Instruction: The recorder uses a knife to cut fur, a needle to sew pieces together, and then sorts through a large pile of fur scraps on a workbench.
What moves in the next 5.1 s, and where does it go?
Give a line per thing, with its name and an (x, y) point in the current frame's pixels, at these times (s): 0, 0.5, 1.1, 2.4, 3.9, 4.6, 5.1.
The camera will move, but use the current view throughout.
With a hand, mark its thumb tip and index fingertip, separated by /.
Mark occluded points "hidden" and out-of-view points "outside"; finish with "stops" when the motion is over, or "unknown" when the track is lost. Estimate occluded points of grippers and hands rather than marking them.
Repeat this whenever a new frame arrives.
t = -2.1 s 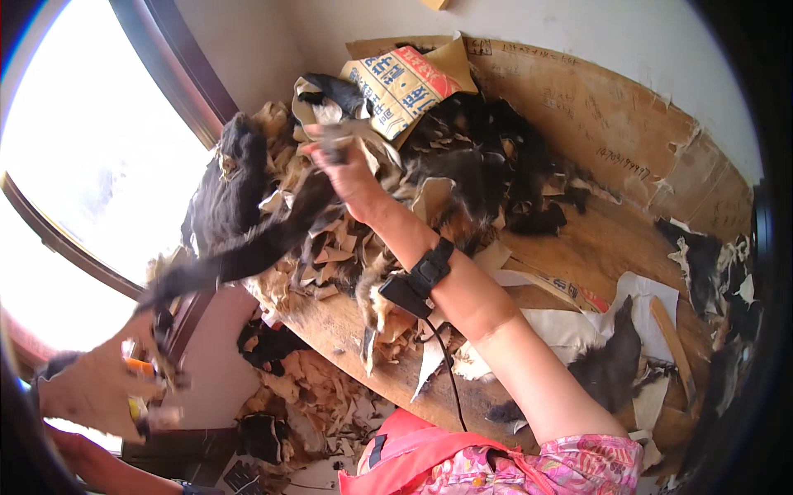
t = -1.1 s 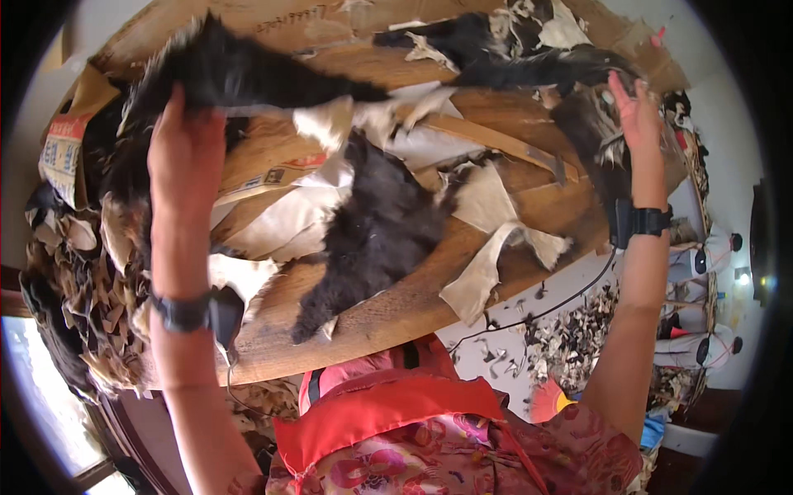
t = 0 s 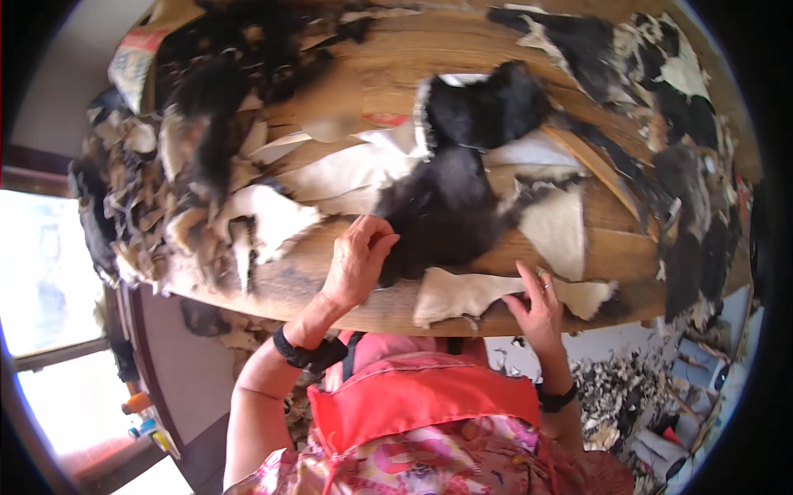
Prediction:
black fur piece with a long narrow strip: (483, 109) (483, 109) (483, 109) (483, 109) (474, 253) (466, 257) (484, 228)
broad dark brown fur piece: (440, 217) (103, 190) (183, 125) stops
narrow cream hide scrap with flared ends: (483, 292) (450, 260) (282, 230) (225, 209) stops
long wooden ruler: (598, 173) (598, 173) (598, 173) (598, 173) (559, 143) (514, 96) (538, 103)
metal fur knife: hidden hidden hidden hidden (627, 202) (589, 123) (604, 133)
left hand: (392, 238)/(386, 234) (60, 180)/(65, 178) (259, 202)/(241, 171) (168, 162)/(173, 151) (405, 267)/(418, 249) (391, 303)/(409, 256) (372, 237)/(378, 213)
right hand: (507, 299)/(520, 266) (510, 271)/(515, 268) (336, 233)/(324, 199) (562, 212)/(564, 198) (629, 227)/(639, 203) (587, 143)/(589, 126) (601, 283)/(606, 264)

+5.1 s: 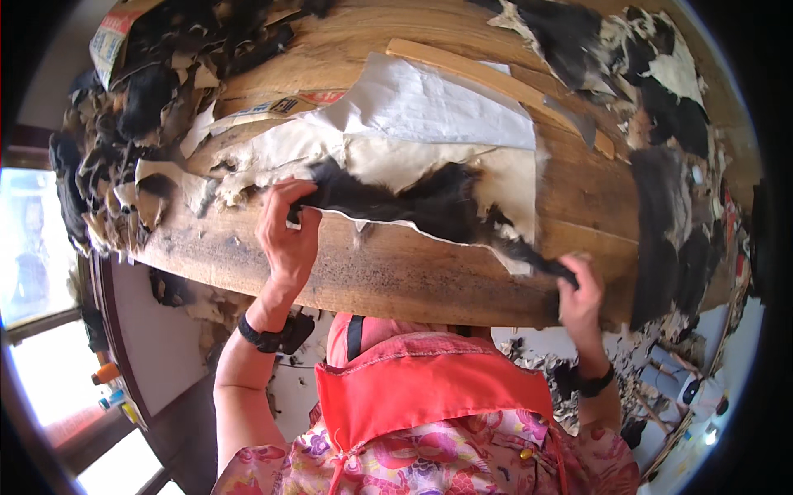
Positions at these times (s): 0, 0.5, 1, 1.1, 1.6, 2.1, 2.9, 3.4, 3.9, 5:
black fur piece with a long narrow strip: (415, 207) (454, 308) (414, 263) (414, 263) (414, 263) (414, 263) (465, 257) (445, 243) (370, 215) (356, 223)
sewn gray fur panel with cream backing: (458, 167) (458, 167) (458, 167) (458, 167) (454, 179) (449, 124) stops
left hand: (303, 209)/(306, 185) (352, 326)/(365, 322) (325, 227)/(329, 215) (320, 205)/(326, 191) (346, 173)/(363, 155) (344, 139)/(342, 113) (345, 231)/(356, 213) (352, 286)/(369, 263) (261, 254)/(275, 235) (193, 253)/(189, 239)
right hand: (556, 279)/(562, 259) (588, 337)/(587, 325) (540, 241)/(544, 223) (530, 246)/(527, 226) (537, 203)/(530, 200) (496, 94)/(507, 89) (596, 248)/(595, 225) (609, 238)/(605, 213) (654, 223)/(654, 210) (442, 233)/(458, 208)

